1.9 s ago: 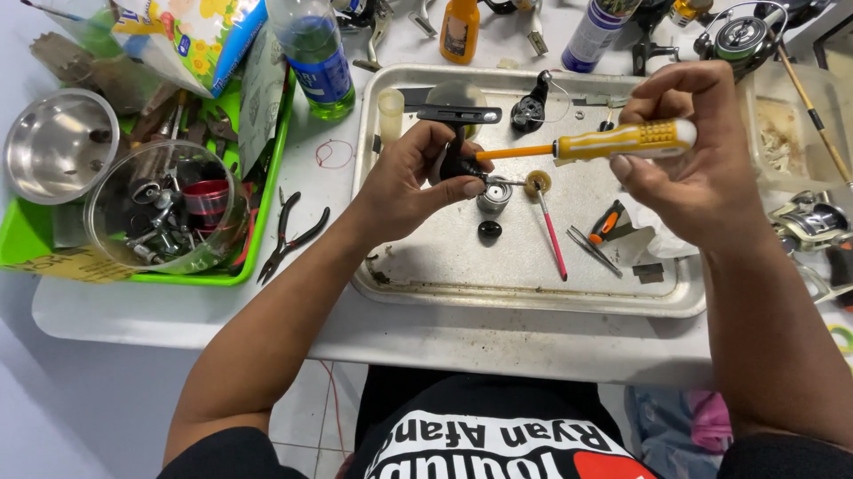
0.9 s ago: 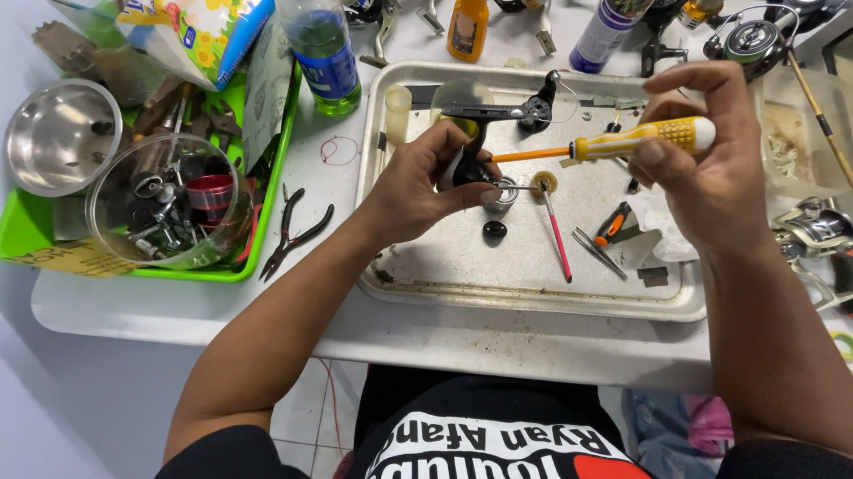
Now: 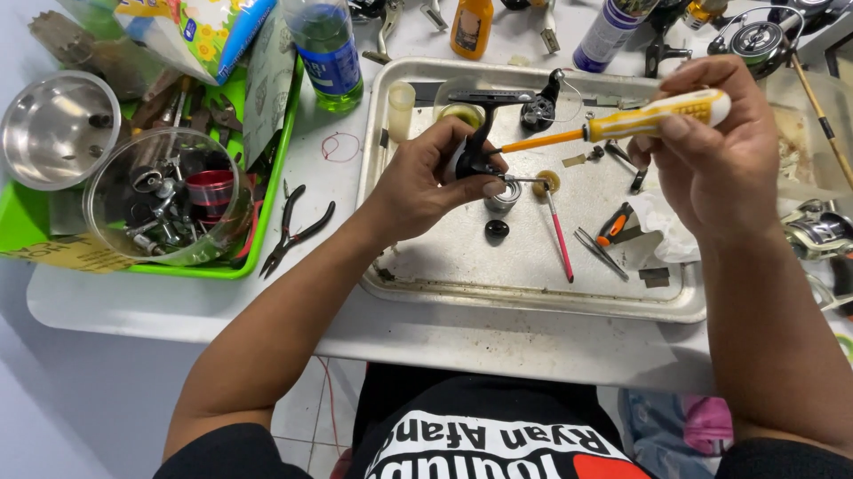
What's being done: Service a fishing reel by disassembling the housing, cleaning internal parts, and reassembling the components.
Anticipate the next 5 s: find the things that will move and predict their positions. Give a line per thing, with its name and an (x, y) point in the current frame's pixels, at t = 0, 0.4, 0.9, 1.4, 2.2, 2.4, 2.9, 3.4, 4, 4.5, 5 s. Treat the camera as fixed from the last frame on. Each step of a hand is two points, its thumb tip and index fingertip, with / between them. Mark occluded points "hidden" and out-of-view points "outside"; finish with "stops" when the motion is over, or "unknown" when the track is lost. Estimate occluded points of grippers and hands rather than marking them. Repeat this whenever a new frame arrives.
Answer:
black fishing reel body: (476, 149) (501, 167) (527, 176) (537, 182) (551, 161) (562, 167) (568, 220) (566, 233) (539, 180) (558, 218) (554, 219)
yellow and white screwdriver: (624, 124) (704, 150) (592, 200) (582, 201) (614, 186) (628, 184) (615, 201) (614, 211) (591, 185) (601, 200) (594, 200)
small silver reel cover: hidden (480, 168) (507, 185) (518, 185) (498, 165) (500, 171) (493, 208) (468, 187) (425, 164) (427, 158) (427, 148)
left hand: (499, 187)/(488, 157) (505, 187)/(527, 142) (522, 208)/(520, 181) (520, 200)/(529, 171) (497, 169)/(509, 139) (491, 174)/(510, 141) (491, 217)/(507, 184) (474, 192)/(488, 159) (437, 170)/(441, 155) (450, 157)/(438, 154) (512, 227)/(494, 211)
right hand: (664, 121)/(678, 93) (685, 136)/(693, 116) (532, 224)/(533, 183) (528, 223)/(527, 177) (553, 202)/(560, 153) (570, 205)/(568, 167) (574, 251)/(550, 195) (578, 251)/(546, 207) (537, 213)/(536, 178) (557, 247)/(533, 190) (551, 245)/(531, 192)

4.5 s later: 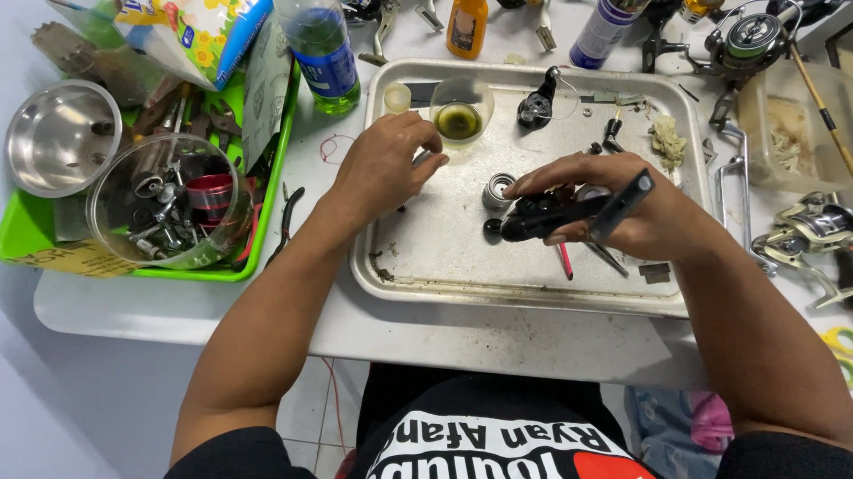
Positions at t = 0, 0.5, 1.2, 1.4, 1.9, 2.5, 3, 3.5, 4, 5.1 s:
black fishing reel body: (549, 216) (545, 217) (568, 212) (570, 204) (708, 88) (699, 129) (641, 118) (537, 163) (541, 167) (536, 151)
yellow and white screwdriver: (592, 197) (585, 197) (615, 203) (616, 196) (776, 107) (776, 138) (710, 133) (596, 176) (592, 194) (587, 186)
crumpled dirty rag: (666, 138) (666, 138) (666, 138) (666, 138) (666, 138) (652, 108) (640, 81) (516, 162) (531, 174) (563, 173)
left hand: (444, 157)/(432, 154) (502, 226)/(484, 210) (485, 180)/(481, 190) (477, 186)/(482, 176) (588, 165)/(581, 146) (691, 144)/(714, 118) (590, 81)/(601, 80) (504, 168)/(517, 140) (512, 184)/(516, 170) (523, 185)/(525, 190)
right hand: (550, 245)/(524, 188) (542, 243)/(521, 190) (582, 235)/(548, 192) (587, 227)/(551, 182) (702, 123)/(712, 72) (712, 157)/(719, 117) (655, 149)/(653, 113) (544, 188)/(540, 150) (537, 196)/(533, 158) (538, 184)/(535, 156)

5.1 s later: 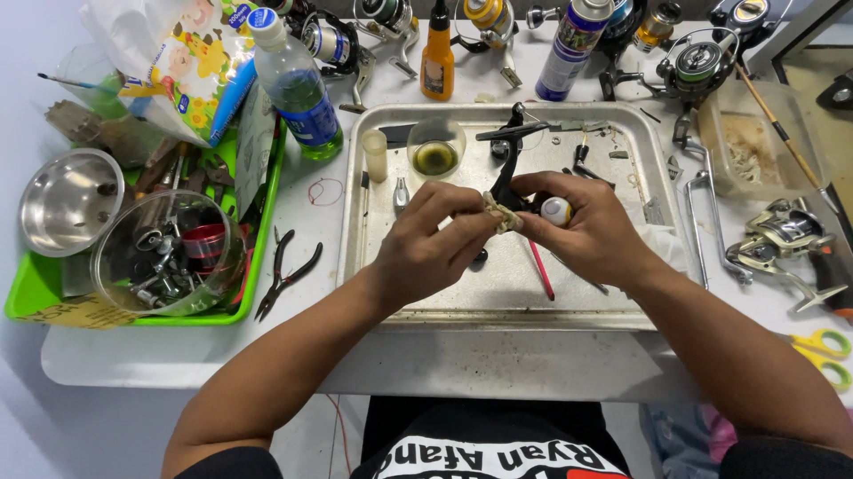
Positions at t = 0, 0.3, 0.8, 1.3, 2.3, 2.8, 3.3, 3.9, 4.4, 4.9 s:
black fishing reel body: (507, 184) (510, 183) (527, 187) (515, 179) (540, 179) (512, 201) (516, 202) (516, 200) (538, 198) (512, 208)
yellow and white screwdriver: (556, 212) (568, 198) (586, 199) (563, 207) (584, 230) (566, 245) (563, 246) (570, 230) (585, 241) (566, 230)
crumpled dirty rag: (500, 213) (497, 217) (476, 189) (499, 201) (491, 221) (489, 220) (486, 210) (486, 218) (473, 196) (486, 208)
left hand: (494, 216)/(496, 220) (509, 228)/(519, 230) (461, 190)/(456, 178) (504, 218)/(511, 216) (505, 239)/(502, 251) (502, 231)/(508, 244) (505, 223)/(509, 234) (506, 230)/(511, 240) (484, 209)/(486, 208) (488, 211)/(492, 197)
right hand: (511, 213)/(507, 187) (530, 209)/(521, 188) (557, 199)/(535, 178) (524, 205)/(517, 187) (567, 170)/(526, 182) (535, 210)/(508, 207) (537, 201)/(508, 208) (537, 212)/(516, 209) (567, 188)/(527, 203) (521, 228)/(522, 199)

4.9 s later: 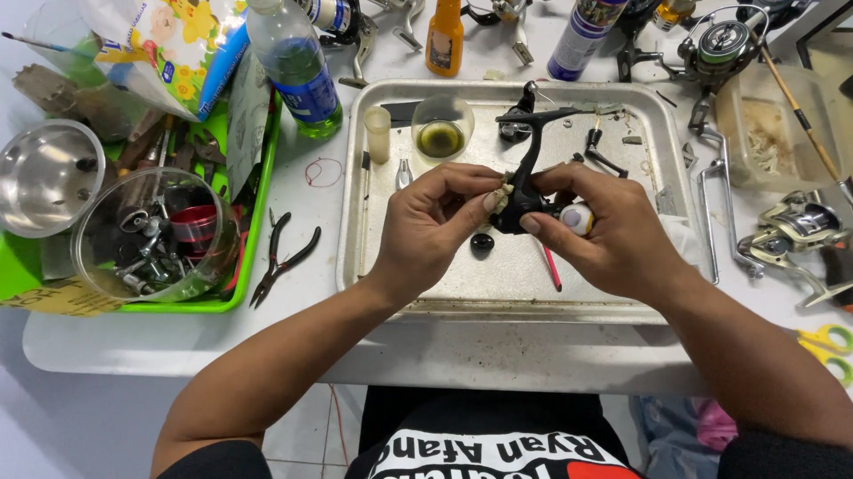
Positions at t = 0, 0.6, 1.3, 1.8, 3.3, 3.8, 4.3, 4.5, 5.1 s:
yellow and white screwdriver: (576, 220) (556, 226) (566, 211) (555, 223) (578, 209) (586, 210) (581, 202) (571, 218) (565, 228)
crumpled dirty rag: (500, 198) (496, 188) (481, 202) (481, 195) (500, 207) (511, 221) (464, 182) (499, 198) (497, 197)
left hand: (495, 198)/(500, 184) (495, 196)/(492, 182) (502, 213)/(490, 211) (493, 200)/(482, 199) (510, 221)/(519, 222) (516, 241)/(521, 248) (474, 177)/(474, 163) (498, 207)/(501, 191) (492, 199)/(498, 180)
right hand: (529, 217)/(530, 186) (510, 223)/(517, 192) (521, 202)/(524, 176) (511, 213)/(513, 185) (533, 201)/(520, 185) (549, 191)/(525, 188) (538, 197)/(528, 173) (522, 213)/(518, 182) (517, 213)/(532, 177)

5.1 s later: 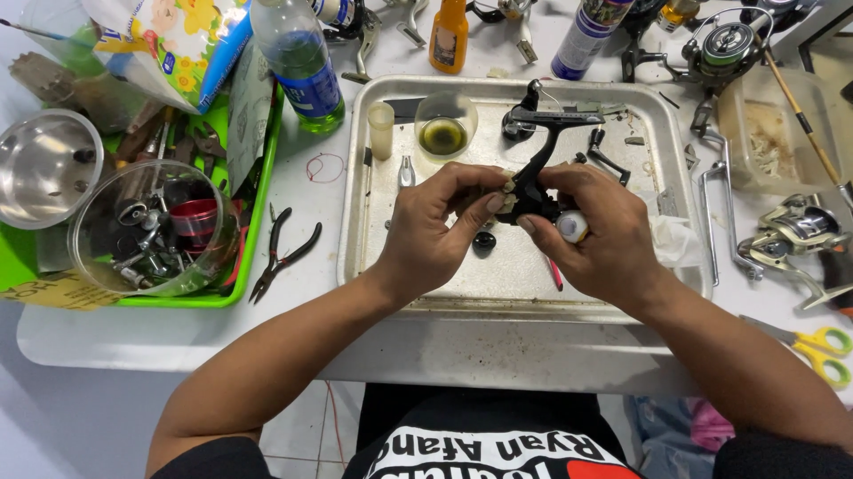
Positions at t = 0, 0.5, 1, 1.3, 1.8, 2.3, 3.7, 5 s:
black fishing reel body: (528, 189) (525, 189) (544, 191) (510, 236) (506, 244) (560, 188) (501, 237) (467, 182)
yellow and white screwdriver: (572, 228) (568, 226) (576, 227) (606, 225) (600, 232) (608, 225) (572, 250) (581, 219)
crumpled dirty rag: (505, 196) (497, 197) (473, 183) (425, 177) (426, 176) (424, 181) (438, 296) (438, 296)
left hand: (499, 197)/(505, 178) (501, 190)/(507, 176) (468, 161)/(470, 145) (431, 176)/(439, 174) (433, 171)/(446, 153) (442, 162)/(437, 151) (503, 293)/(511, 177) (450, 162)/(482, 132)
right hand: (524, 212)/(539, 176) (520, 209)/(538, 175) (529, 208)/(546, 167) (535, 238)/(521, 237) (540, 246)/(520, 265) (566, 193)/(593, 180) (518, 251)/(527, 216) (525, 202)/(541, 177)

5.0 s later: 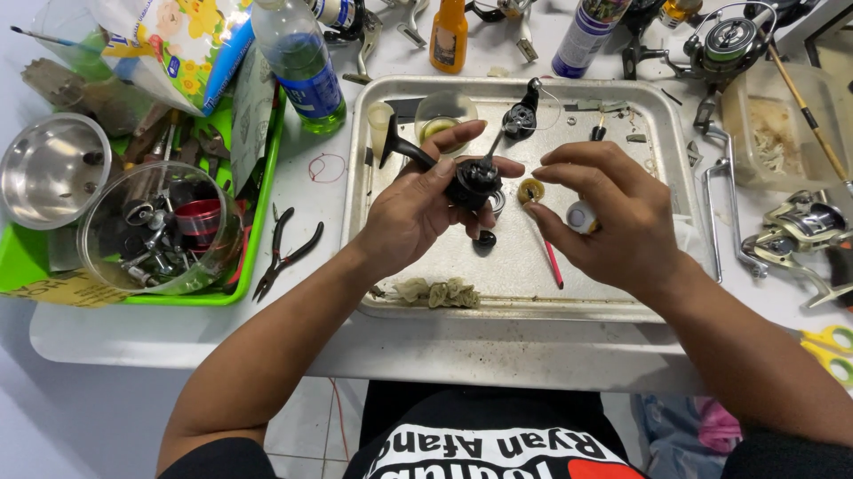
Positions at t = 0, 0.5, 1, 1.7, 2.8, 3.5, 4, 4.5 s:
black fishing reel body: (467, 181) (490, 209) (506, 212) (462, 176) (432, 164) (437, 174) (436, 176) (431, 169)
yellow and white screwdriver: (581, 217) (560, 232) (553, 242) (654, 218) (568, 167) (573, 170) stops
left hand: (449, 161)/(481, 131) (487, 202)/(505, 188) (525, 300)/(524, 157) (441, 180)/(489, 141) (472, 188)/(439, 102) (478, 200)/(432, 101) (474, 200)/(456, 115) (463, 189)/(459, 123)
right hand: (524, 200)/(540, 175) (501, 233)/(524, 187) (483, 247)/(531, 208) (675, 206)/(659, 191) (599, 154)/(580, 160) (599, 152)/(577, 168) (602, 151)/(581, 168) (611, 160)/(589, 165)

